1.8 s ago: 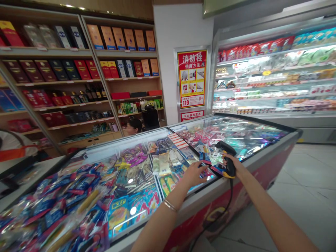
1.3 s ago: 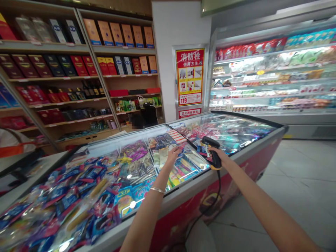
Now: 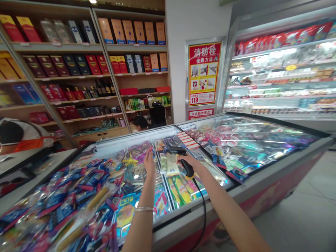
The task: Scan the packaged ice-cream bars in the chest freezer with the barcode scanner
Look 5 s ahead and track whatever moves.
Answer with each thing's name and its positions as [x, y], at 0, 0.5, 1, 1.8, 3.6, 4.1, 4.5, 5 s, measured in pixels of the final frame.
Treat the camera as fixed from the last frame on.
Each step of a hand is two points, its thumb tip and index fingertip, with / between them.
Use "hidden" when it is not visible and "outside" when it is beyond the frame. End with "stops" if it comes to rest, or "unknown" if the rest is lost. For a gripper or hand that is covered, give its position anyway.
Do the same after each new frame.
black and yellow barcode scanner: [183, 160] [183, 161] [184, 160] hidden [185, 163] [252, 163] [250, 163] [247, 163]

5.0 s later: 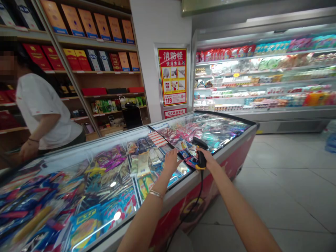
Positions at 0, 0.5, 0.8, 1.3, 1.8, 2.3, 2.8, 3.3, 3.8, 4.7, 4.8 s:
black and yellow barcode scanner: [201, 152] [204, 150] [204, 149] [181, 154] [140, 158] [134, 166] stops
blue and pink ice-cream packet: [182, 155] [184, 155] [182, 154] [118, 160] [108, 165] [101, 166] [104, 170] [105, 172] [104, 174] [104, 173] [106, 173]
left hand: [182, 160]/[179, 151] [186, 160]/[182, 151] [183, 158]/[180, 150] [126, 163]/[115, 158] [114, 160]/[106, 167] [107, 164]/[101, 165] [106, 163]/[99, 170] [107, 163]/[105, 166] [104, 164]/[105, 164] [108, 165]/[109, 166] [108, 165]/[109, 166]
right hand: [196, 148]/[197, 149] [200, 146]/[201, 147] [199, 146]/[201, 147] [176, 152]/[178, 152] [135, 155]/[136, 157] [131, 162]/[129, 166] [129, 163]/[127, 166] [131, 161]/[127, 167] [129, 161]/[127, 166] [127, 168]/[129, 170] [127, 168]/[129, 169]

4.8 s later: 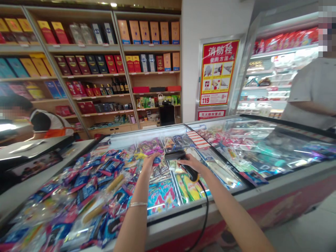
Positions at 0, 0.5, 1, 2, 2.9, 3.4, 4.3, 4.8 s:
black and yellow barcode scanner: [185, 164] [173, 164] [146, 182] [210, 170] [268, 164] [248, 162] [176, 161] [177, 161]
blue and pink ice-cream packet: [156, 160] [133, 157] hidden hidden hidden hidden hidden hidden
clear-wrapped yellowish ice-cream bar: hidden hidden hidden hidden [233, 153] [195, 147] [150, 155] [149, 155]
left hand: [159, 154]/[158, 155] [132, 150]/[133, 147] [76, 171]/[71, 168] [162, 154]/[157, 145] [236, 156]/[228, 151] [198, 152]/[193, 146] [155, 156]/[147, 150] [154, 157]/[147, 150]
right hand: [178, 162]/[178, 163] [170, 161]/[167, 158] [140, 175]/[140, 178] [202, 163]/[204, 167] [261, 155]/[263, 159] [242, 154]/[243, 156] [175, 155]/[170, 160] [174, 156]/[170, 160]

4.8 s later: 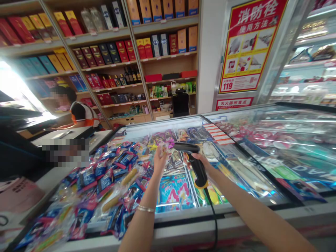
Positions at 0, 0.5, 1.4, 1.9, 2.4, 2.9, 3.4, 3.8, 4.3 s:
black and yellow barcode scanner: [194, 160] [188, 159] [154, 170] [157, 165] [263, 171] outside outside outside [273, 164]
blue and pink ice-cream packet: [302, 190] [302, 190] [302, 190] [302, 190] [302, 190] [302, 190] [304, 189] [299, 186] [212, 156]
left hand: [168, 151]/[160, 143] [163, 152]/[158, 146] [107, 157]/[102, 156] unknown
right hand: [191, 154]/[186, 158] [186, 152]/[184, 158] [149, 167]/[148, 170] [153, 160]/[152, 165] [256, 163]/[249, 163] outside outside outside/[333, 173] [266, 158]/[263, 160]

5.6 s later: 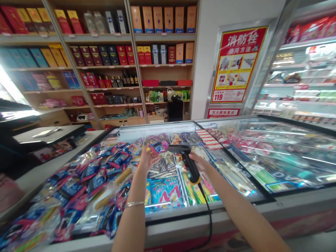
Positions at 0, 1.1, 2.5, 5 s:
black and yellow barcode scanner: [187, 160] [189, 160] [160, 165] [156, 168]
blue and pink ice-cream packet: [155, 149] [157, 149] [103, 154] hidden
left hand: [149, 145]/[154, 149] [148, 146]/[154, 150] [104, 155]/[98, 151] [52, 138]/[47, 139]
right hand: [189, 156]/[179, 156] [191, 156]/[181, 156] [155, 158]/[153, 158] [156, 154]/[161, 147]

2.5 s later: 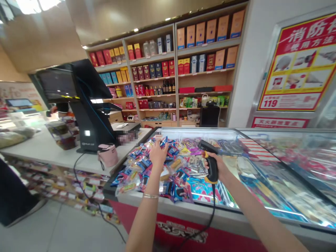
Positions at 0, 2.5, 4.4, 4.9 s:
black smartphone: [128, 137] [131, 134] [197, 178] [199, 185]
left hand: [167, 144]/[161, 140] [130, 128]/[128, 129] unknown
right hand: [206, 153]/[204, 153] [204, 151]/[208, 146] [212, 183]/[208, 165] [220, 185]/[211, 175]

